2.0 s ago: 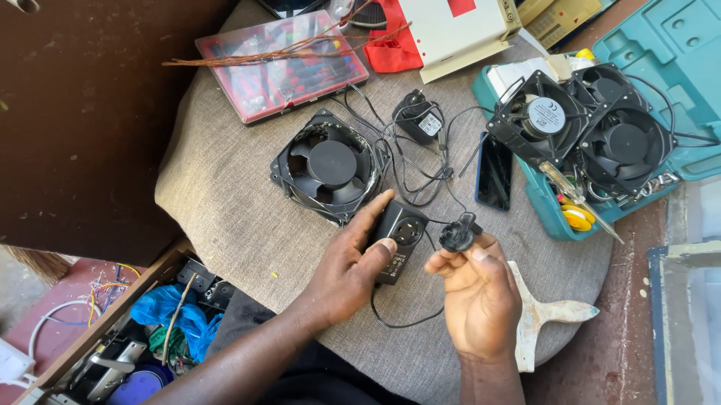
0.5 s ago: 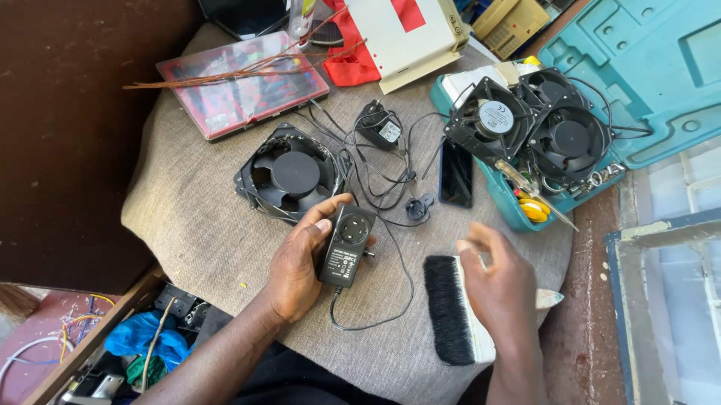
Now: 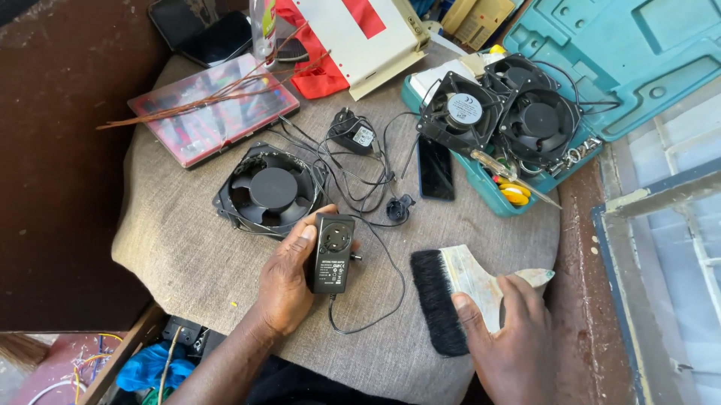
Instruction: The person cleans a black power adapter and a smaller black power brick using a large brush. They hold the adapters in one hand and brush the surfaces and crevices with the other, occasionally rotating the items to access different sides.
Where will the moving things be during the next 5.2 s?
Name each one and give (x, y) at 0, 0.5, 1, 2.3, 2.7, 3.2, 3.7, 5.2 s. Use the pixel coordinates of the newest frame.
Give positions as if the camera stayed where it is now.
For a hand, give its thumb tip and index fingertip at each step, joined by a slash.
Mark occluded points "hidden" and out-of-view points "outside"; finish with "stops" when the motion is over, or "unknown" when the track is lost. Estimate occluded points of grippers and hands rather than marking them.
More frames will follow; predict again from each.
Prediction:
large black power adapter: (332, 254) (341, 247) (332, 247) (326, 251) (332, 256) (342, 263) (335, 251) (353, 255)
wide paint brush: (464, 297) (485, 282) (485, 282) (405, 308) (395, 297) (405, 298) (404, 299) (415, 260)
left hand: (310, 227)/(336, 209) (323, 221)/(341, 201) (316, 225)/(333, 202) (299, 239)/(327, 228) (297, 232)/(332, 229) (321, 256)/(353, 240) (308, 248)/(339, 235) (323, 252)/(351, 233)

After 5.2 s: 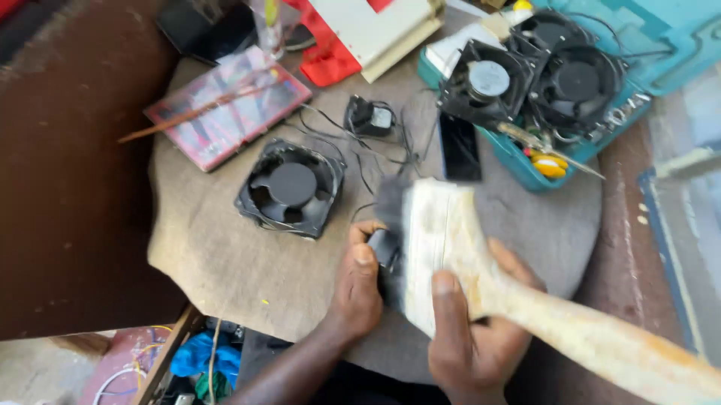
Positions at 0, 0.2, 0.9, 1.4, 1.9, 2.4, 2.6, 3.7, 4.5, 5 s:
large black power adapter: (385, 253) (361, 230) (386, 271) (367, 233) (354, 250) (364, 246) (365, 245) (378, 259) (369, 262) (369, 267)
wide paint brush: (451, 259) (422, 321) (489, 272) (428, 313) (432, 329) (404, 321) (434, 295) (548, 282) (549, 290) (549, 293)
left hand: (354, 253)/(382, 230) (331, 243)/(364, 224) (365, 271)/(382, 236) (346, 259)/(371, 227) (309, 223)/(357, 219) (324, 229)/(367, 217) (333, 232)/(371, 220) (333, 218)/(379, 217) (328, 211)/(388, 222) (326, 212)/(391, 223)
right hand: (443, 299)/(492, 265) (420, 336)/(441, 324) (481, 300)/(520, 269) (444, 344)/(472, 306) (440, 354)/(444, 346) (407, 357)/(446, 329) (430, 335)/(466, 297) (544, 303)/(575, 266) unknown

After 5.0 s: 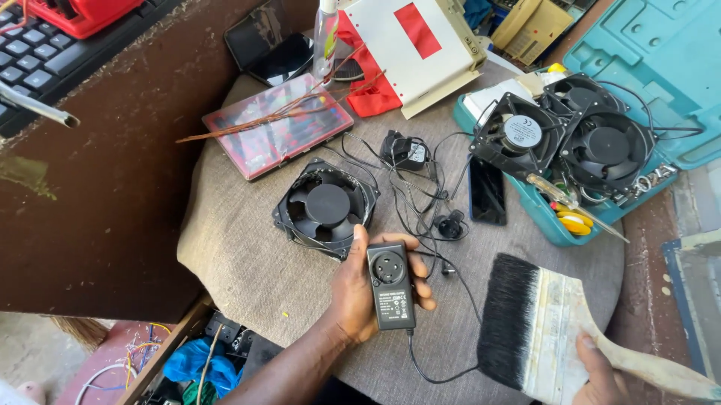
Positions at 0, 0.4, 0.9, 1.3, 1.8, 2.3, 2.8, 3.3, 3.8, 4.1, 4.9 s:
large black power adapter: (391, 285) (388, 284) (406, 291) (388, 300) (334, 280) (385, 312) (385, 304) (384, 306) (388, 310) stops
black three-pin plug head: (449, 226) (449, 226) (449, 226) (449, 226) (449, 226) (458, 218) (399, 273) (397, 290) (405, 285) (393, 287) (391, 290)
wide paint brush: (558, 335) (546, 309) (471, 312) (487, 327) (512, 304) (521, 307) stops
left hand: (357, 225)/(417, 244) (353, 229)/(410, 246) (374, 250)/(413, 246) (347, 273)/(394, 252) (283, 232)/(351, 231) (356, 251)/(402, 267) (350, 250)/(394, 259) (359, 261)/(393, 256) (370, 266)/(397, 257) (366, 264)/(396, 261) (369, 265)/(394, 263)
right hand: (579, 328)/(581, 327) (565, 314)/(561, 301) (479, 348)/(517, 315) (503, 338)/(524, 306) (536, 286)/(573, 341) (451, 221)/(459, 200) (400, 296)/(411, 279) (401, 310)/(411, 273) (413, 304)/(419, 276) (403, 305)/(402, 282) (400, 299)/(399, 287)

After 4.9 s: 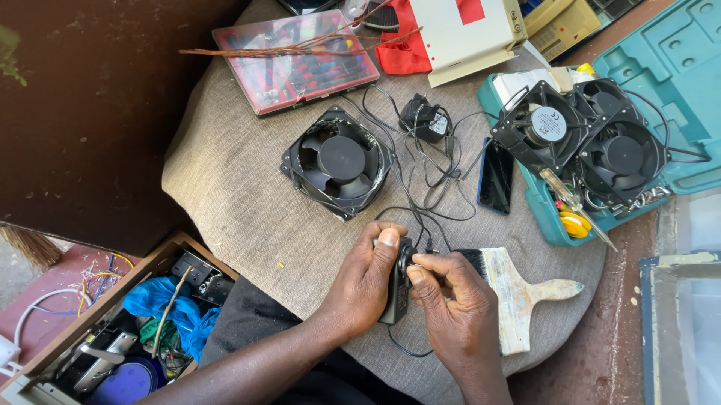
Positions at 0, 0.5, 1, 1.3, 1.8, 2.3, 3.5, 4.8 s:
large black power adapter: (398, 285) (395, 275) (394, 271) (393, 271) (394, 279) (395, 272) (402, 263) (395, 256)
black three-pin plug head: (408, 262) (421, 263) (435, 264) (414, 258) (409, 257) (407, 254) (417, 262) (410, 258)
left hand: (390, 233)/(408, 236) (402, 274)/(402, 233) (390, 272)/(401, 228) (392, 273)/(404, 228) (396, 269)/(411, 223) (390, 278)/(411, 225) (396, 282)/(410, 223) (388, 274)/(410, 227)
right hand: (413, 273)/(414, 261) (425, 271)/(426, 260) (428, 281)/(434, 264) (414, 281)/(414, 263) (411, 281)/(412, 264) (404, 279)/(407, 268) (409, 282)/(417, 270) (410, 272)/(420, 260)

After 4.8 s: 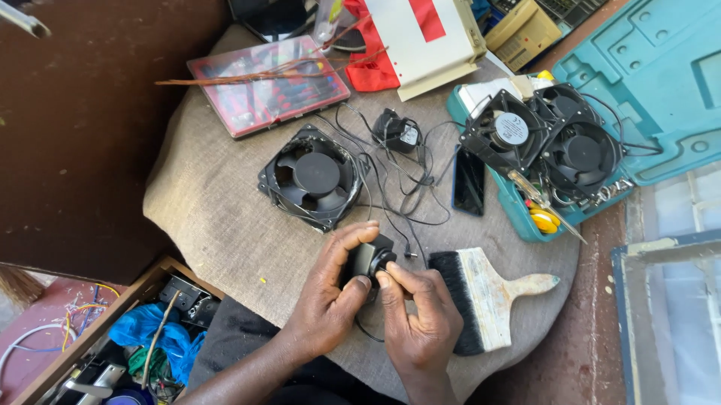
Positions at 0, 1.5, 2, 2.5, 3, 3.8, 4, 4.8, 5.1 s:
large black power adapter: (370, 264) (371, 266) (385, 236) (397, 257) stops
black three-pin plug head: (383, 266) (386, 247) (392, 221) (386, 233) stops
small black power brick: (397, 132) (397, 132) (397, 132) (389, 121) (418, 113) (495, 175) (478, 188) (460, 237) (422, 250)
round dark plug head: (389, 124) (389, 124) (389, 124) (410, 112) (434, 99) (518, 171) (499, 196) (481, 232) (445, 250)
left hand: (362, 282)/(380, 235) (360, 261)/(367, 207) (373, 277)/(376, 216) (371, 259)/(380, 227) (373, 257)/(379, 230) (367, 208)/(401, 199) (427, 226)/(447, 166) (381, 234)/(405, 224) (431, 251)/(427, 208)
right hand: (384, 279)/(392, 267) (408, 283)/(419, 254) (399, 239)/(399, 235) (373, 131)/(378, 103) (429, 104)/(433, 80) (538, 179)/(540, 158) (479, 219)/(521, 183) (502, 238)/(490, 216) (467, 244)/(453, 232)

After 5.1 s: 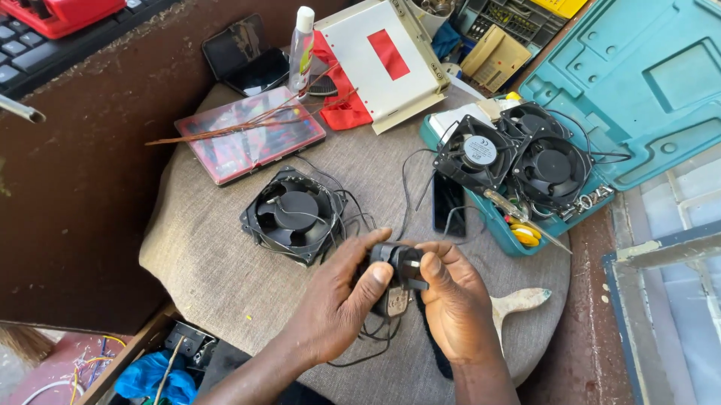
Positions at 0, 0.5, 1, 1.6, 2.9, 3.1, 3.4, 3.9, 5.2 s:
wide paint brush: (498, 313) (498, 313) (498, 313) (498, 313) (498, 313) (498, 313) (498, 313) (498, 313) (476, 314)
small black power brick: (390, 270) (384, 279) (376, 273) (364, 284) (418, 332) (423, 314) (423, 332) (423, 332) hidden
round dark plug head: (411, 268) (397, 289) (387, 275) (436, 288) (523, 332) (507, 335) (476, 325) (452, 330) (428, 331)
left hand: (386, 270)/(388, 229) (375, 305)/(375, 238) (374, 296)/(377, 244) (353, 287)/(372, 237) (411, 353)/(425, 291) (414, 328)/(426, 284) (450, 348)/(448, 286) (457, 363)/(465, 300) (432, 364)/(430, 317)
right hand: (429, 260)/(419, 250) (392, 295)/(407, 286) (385, 289)/(390, 284) (466, 306)/(449, 287) (543, 348)/(531, 327) (527, 348)/(521, 328) (493, 341)/(482, 324) (465, 336)/(457, 317) (500, 284)/(570, 303)

